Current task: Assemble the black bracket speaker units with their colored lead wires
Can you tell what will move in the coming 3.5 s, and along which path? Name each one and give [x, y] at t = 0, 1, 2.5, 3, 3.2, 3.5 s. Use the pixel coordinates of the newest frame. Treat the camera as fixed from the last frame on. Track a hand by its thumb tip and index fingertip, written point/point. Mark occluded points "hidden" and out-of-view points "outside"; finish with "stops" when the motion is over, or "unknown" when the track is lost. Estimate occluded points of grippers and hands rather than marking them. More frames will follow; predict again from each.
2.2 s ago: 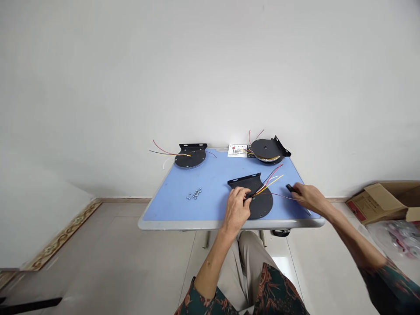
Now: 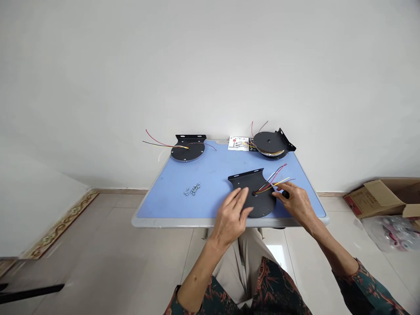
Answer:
black-handled screwdriver: [286, 194] [285, 191] [270, 159] [265, 161] [263, 162] [267, 163]
left hand: [249, 208]/[249, 188] [242, 209]/[235, 189] [242, 209]/[241, 194] stops
right hand: [275, 191]/[271, 187] [272, 195]/[271, 189] [268, 163]/[266, 161] [265, 163]/[263, 163] [265, 163]/[261, 162] [269, 161]/[262, 158]

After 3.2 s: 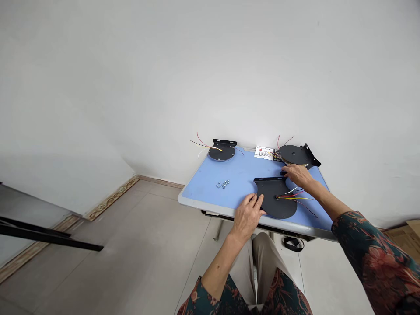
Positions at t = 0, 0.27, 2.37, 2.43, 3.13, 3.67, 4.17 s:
black bracket disc unit with colored wires: [276, 198] [276, 197] [289, 287] [289, 287] [281, 281] stops
left hand: [263, 212]/[264, 195] [263, 211]/[264, 196] [274, 279]/[269, 256] [275, 279]/[270, 256] [268, 263]/[261, 244] [273, 268]/[264, 251] [270, 269]/[262, 255]
right hand: [287, 174]/[284, 173] [292, 171]/[286, 168] [299, 258]/[287, 230] [298, 255]/[287, 229] [294, 263]/[282, 252] [290, 265]/[279, 248] [291, 269]/[279, 247]

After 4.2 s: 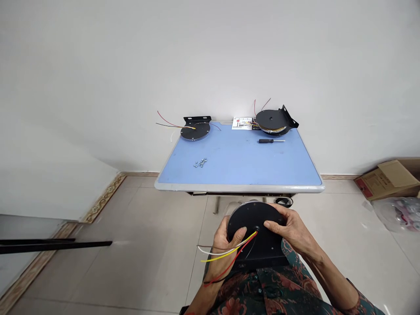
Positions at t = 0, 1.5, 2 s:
right hand: [265, 222]/[257, 207] [268, 218]/[271, 224] [268, 218]/[272, 224]

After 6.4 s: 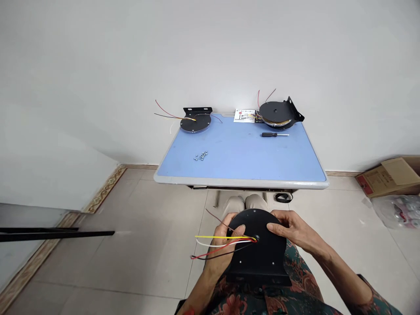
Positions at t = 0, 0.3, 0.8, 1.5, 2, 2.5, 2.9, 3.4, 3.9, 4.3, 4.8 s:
black bracket disc unit with colored wires: [257, 244] [252, 243] [240, 246] [215, 232] [205, 231] [209, 225] [223, 220] [240, 225] [238, 228] [237, 230] [239, 237]
small silver screw: hidden hidden hidden hidden [208, 150] [209, 147] [219, 181] [228, 193] [229, 195] [230, 198] [231, 204]
left hand: [244, 224]/[244, 218] [241, 221]/[240, 215] [230, 224]/[231, 220] [196, 210]/[206, 204] [184, 211]/[196, 206] [190, 205]/[199, 202] [208, 197]/[215, 191] [227, 198]/[230, 191] [227, 201]/[231, 195] [228, 207]/[233, 200] [231, 212]/[237, 205]
right hand: [266, 226]/[270, 232] [257, 220]/[268, 228] [245, 222]/[254, 231] [212, 180]/[215, 181] [211, 148]/[207, 149] [209, 146]/[208, 147] [218, 181]/[222, 181] [234, 194]/[229, 196] [234, 196]/[229, 196] [234, 196]/[232, 201] [234, 199]/[236, 207]

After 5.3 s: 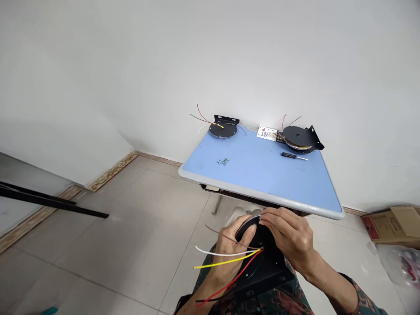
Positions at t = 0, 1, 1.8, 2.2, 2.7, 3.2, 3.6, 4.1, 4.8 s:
black bracket disc unit with colored wires: [264, 253] [261, 245] [269, 242] [267, 238] [265, 235] [260, 223] [261, 223] [267, 233] [266, 233]
black-handled screwdriver: [293, 156] [293, 156] [293, 156] [293, 156] [293, 156] [293, 156] [292, 153] [289, 197] [282, 199]
small silver screw: [260, 218] hidden hidden hidden hidden [252, 191] [253, 190] [259, 197] [260, 197]
left hand: [257, 225]/[259, 220] [257, 216]/[259, 213] [262, 209]/[263, 200] [260, 204]/[261, 200] [258, 204]/[259, 197] [254, 196]/[252, 194] [254, 196]/[253, 194] [261, 202]/[260, 199] [260, 202]/[261, 199]
right hand: [265, 218]/[259, 220] [267, 214]/[257, 214] [271, 204]/[260, 203] [264, 202]/[263, 206] [268, 199]/[259, 199] [277, 162]/[273, 159] [291, 155]/[291, 153] [293, 200]/[303, 189] [283, 202]/[295, 191]

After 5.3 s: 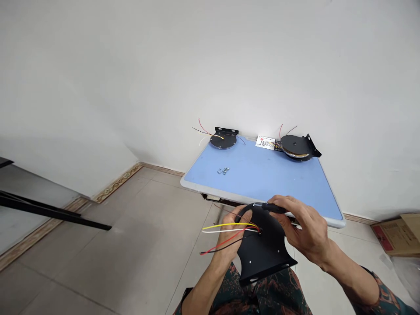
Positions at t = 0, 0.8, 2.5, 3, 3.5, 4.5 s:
black bracket disc unit with colored wires: [262, 240] [262, 229] [267, 231] [265, 235] [264, 237] [250, 229]
black-handled screwdriver: [270, 207] [266, 194] [274, 197] [268, 200] [266, 205] [282, 211]
small silver screw: [254, 205] [254, 197] [259, 200] [257, 202] [256, 203] [242, 199]
left hand: [254, 209]/[256, 208] [254, 200]/[254, 197] [258, 201]/[258, 197] [258, 205]/[258, 200] [256, 207]/[256, 201] [243, 205]/[242, 200]
right hand: [277, 211]/[272, 204] [272, 196]/[268, 201] [272, 193]/[284, 201] [283, 196]/[273, 204] [273, 203]/[273, 212] [279, 206]/[289, 216]

